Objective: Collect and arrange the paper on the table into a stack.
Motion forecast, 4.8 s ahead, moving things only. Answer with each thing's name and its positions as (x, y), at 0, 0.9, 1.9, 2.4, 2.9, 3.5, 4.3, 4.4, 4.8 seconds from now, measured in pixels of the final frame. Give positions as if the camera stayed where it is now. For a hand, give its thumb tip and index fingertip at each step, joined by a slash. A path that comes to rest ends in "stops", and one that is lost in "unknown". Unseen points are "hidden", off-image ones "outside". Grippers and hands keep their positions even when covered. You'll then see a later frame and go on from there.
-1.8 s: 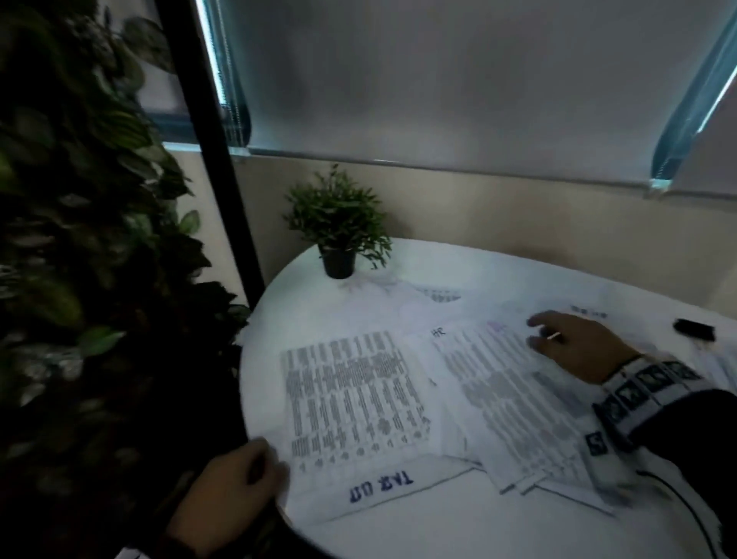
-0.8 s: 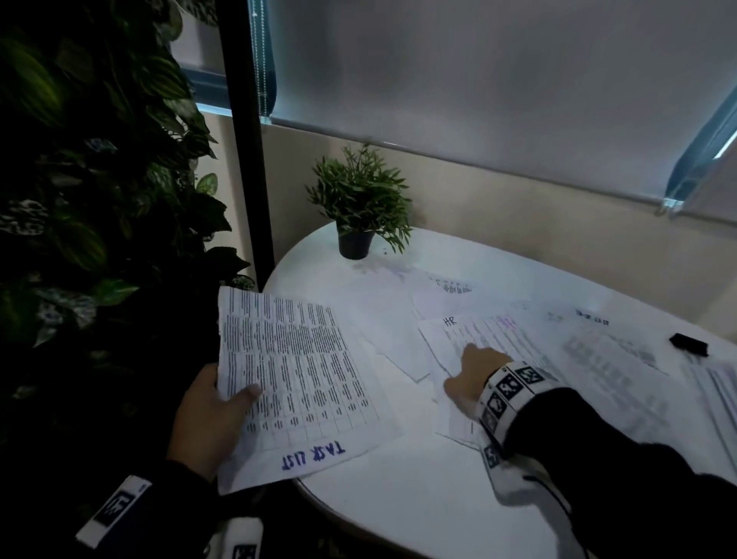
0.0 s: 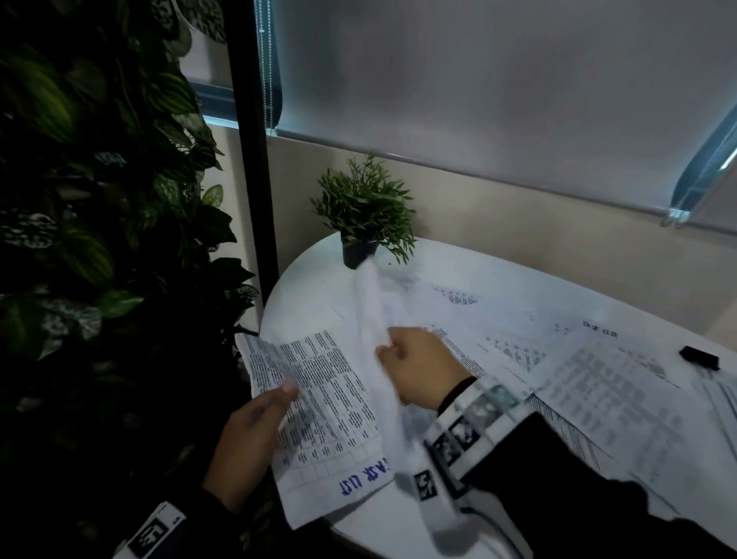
printed sheet marked HR: (386, 346) (318, 401) (354, 513) hidden hidden hidden hidden hidden hidden
printed table sheet: (512, 352) (483, 298) (351, 420) hidden hidden hidden hidden hidden hidden
printed table sheet: (622, 406) hidden (619, 384) (365, 406) (362, 427) (361, 442) hidden hidden hidden
bunch of printed sheets: hidden (533, 414) (533, 414) (533, 414) (530, 408) (487, 312) (435, 383) (424, 386) (368, 421)
left hand: (295, 383)/(309, 389) (258, 415)/(218, 345) (282, 432)/(300, 401) (310, 410)/(304, 398) (298, 425)/(275, 371) (310, 426)/(305, 399) (299, 417)/(286, 429) (304, 410)/(294, 418) (315, 424)/(257, 368)
right hand: (378, 347)/(392, 367) (531, 294)/(543, 302) (567, 411)/(573, 391) (329, 504)/(307, 454) (538, 407)/(623, 398) (543, 308)/(540, 314) (494, 372)/(489, 360) (474, 378)/(467, 365) (411, 407)/(411, 385)

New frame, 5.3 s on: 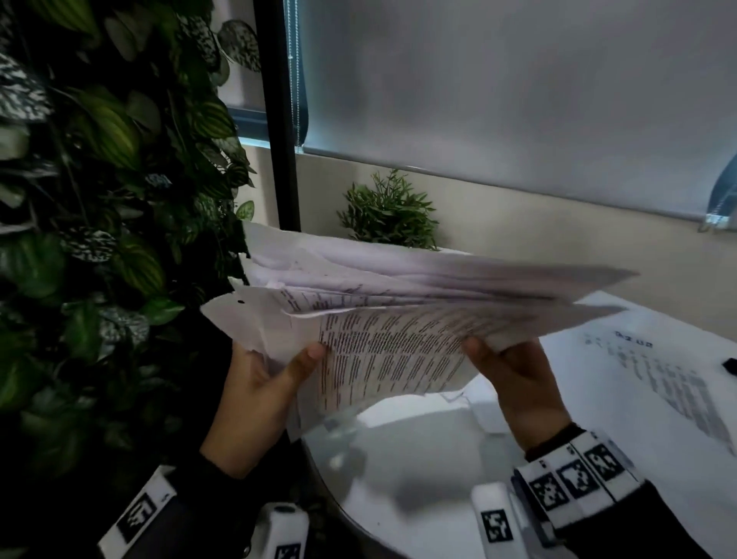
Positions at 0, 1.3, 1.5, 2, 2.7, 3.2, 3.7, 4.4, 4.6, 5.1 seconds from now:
printed sheet with red mark: hidden (563, 416) (563, 416) (563, 416) (607, 418) (573, 428) (576, 436) (370, 422) (380, 436) (381, 431)
printed table sheet: hidden hidden hidden hidden hidden hidden hidden (534, 364) (539, 372) (488, 311)

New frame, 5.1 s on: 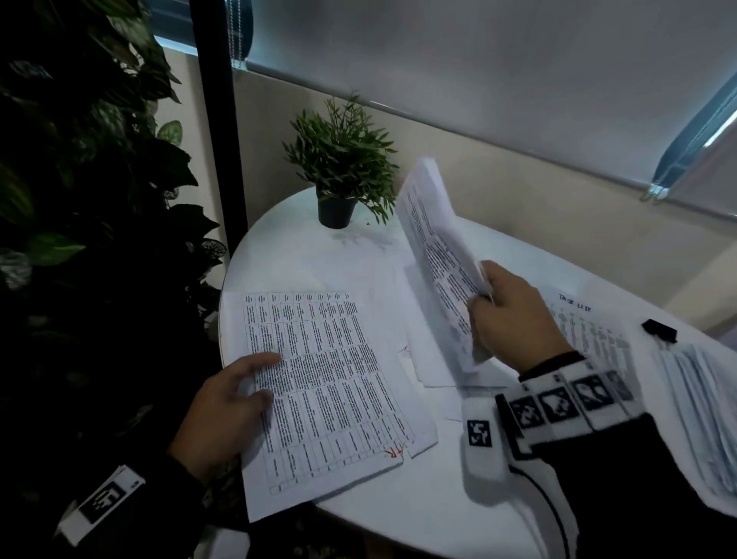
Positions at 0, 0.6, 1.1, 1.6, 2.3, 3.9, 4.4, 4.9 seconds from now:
printed table sheet: (443, 265) (335, 391) (337, 392) hidden hidden hidden hidden hidden
printed table sheet: (435, 346) (461, 325) (487, 278) (327, 398) (325, 387) hidden hidden hidden
printed table sheet: (363, 271) (363, 271) (363, 271) (363, 271) (386, 283) (343, 331) (347, 320) (591, 389)
left hand: (271, 390)/(286, 365) (268, 385)/(256, 338) (275, 372)/(291, 364) (265, 385)/(268, 359) (279, 382)/(238, 315) (259, 316)/(253, 277) (275, 339)/(270, 305) unknown
right hand: (478, 296)/(467, 293) (477, 345)/(538, 324) (511, 297)/(503, 270) (348, 345)/(360, 334) (426, 315)/(469, 279) (416, 317)/(427, 295) (395, 389)/(387, 352) unknown

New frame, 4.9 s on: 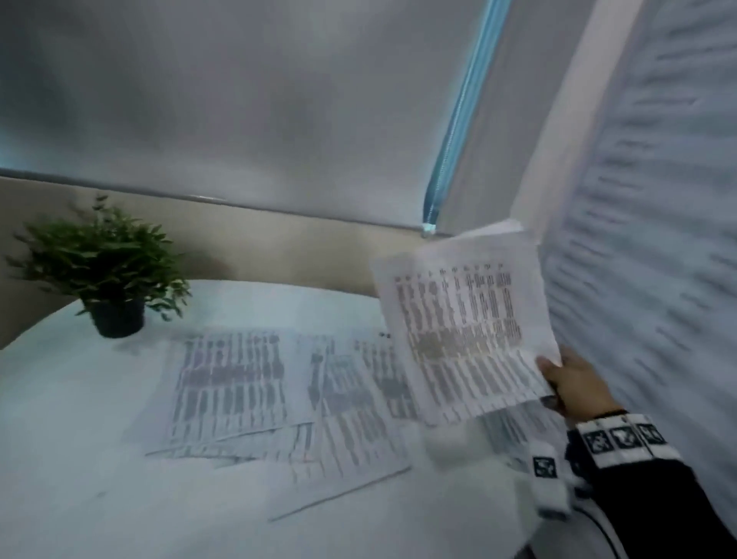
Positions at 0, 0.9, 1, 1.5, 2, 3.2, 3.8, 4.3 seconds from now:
printed table sheet: (326, 439) (519, 404) hidden hidden hidden hidden hidden hidden
bunch of printed table sheets: (233, 386) (233, 386) (233, 386) (232, 384) (232, 383) (65, 539) outside hidden
printed table sheet: (351, 421) (351, 421) (351, 421) hidden hidden (322, 422) (142, 375) (99, 551)

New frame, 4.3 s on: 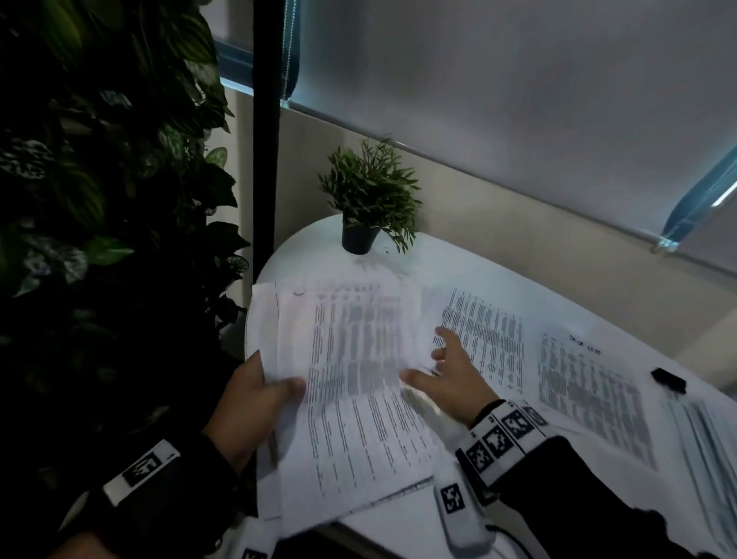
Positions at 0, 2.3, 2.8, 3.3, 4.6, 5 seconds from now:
printed table sheet: (357, 392) hidden outside stops
printed table sheet: (481, 340) (481, 340) (472, 325) (463, 311) (336, 388) (272, 474)
sheet headed TASK LIST: (593, 398) (593, 398) (593, 398) (593, 398) (510, 354) (341, 394)

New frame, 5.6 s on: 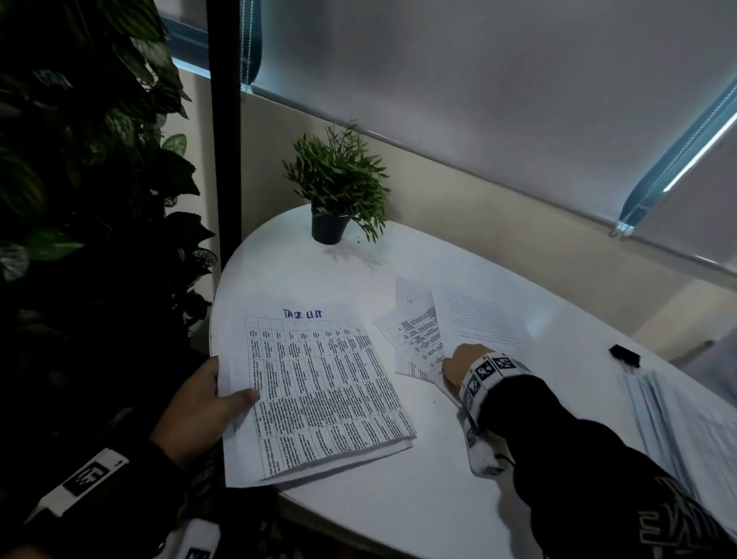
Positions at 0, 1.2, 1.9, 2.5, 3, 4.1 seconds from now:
sheet headed TASK LIST: (317, 392) (243, 389) (249, 390) (251, 390) (227, 379) hidden
sheet with typed paragraphs: (481, 334) (313, 386) (337, 373) (322, 382) (295, 451) hidden
printed table sheet: (417, 334) (417, 334) (458, 344) (393, 339) (292, 368) hidden
printed table sheet: hidden hidden hidden (451, 365) (451, 365) (293, 378)
left hand: (256, 390)/(253, 360) (252, 388)/(257, 358) (244, 384)/(256, 361) (269, 397)/(259, 361) (261, 375)/(264, 352) (262, 348)/(262, 339)
right hand: (447, 368)/(456, 370) (329, 358)/(338, 354) (475, 372)/(497, 380) (398, 379)/(371, 340) (389, 407)/(328, 395) (314, 435)/(309, 425)

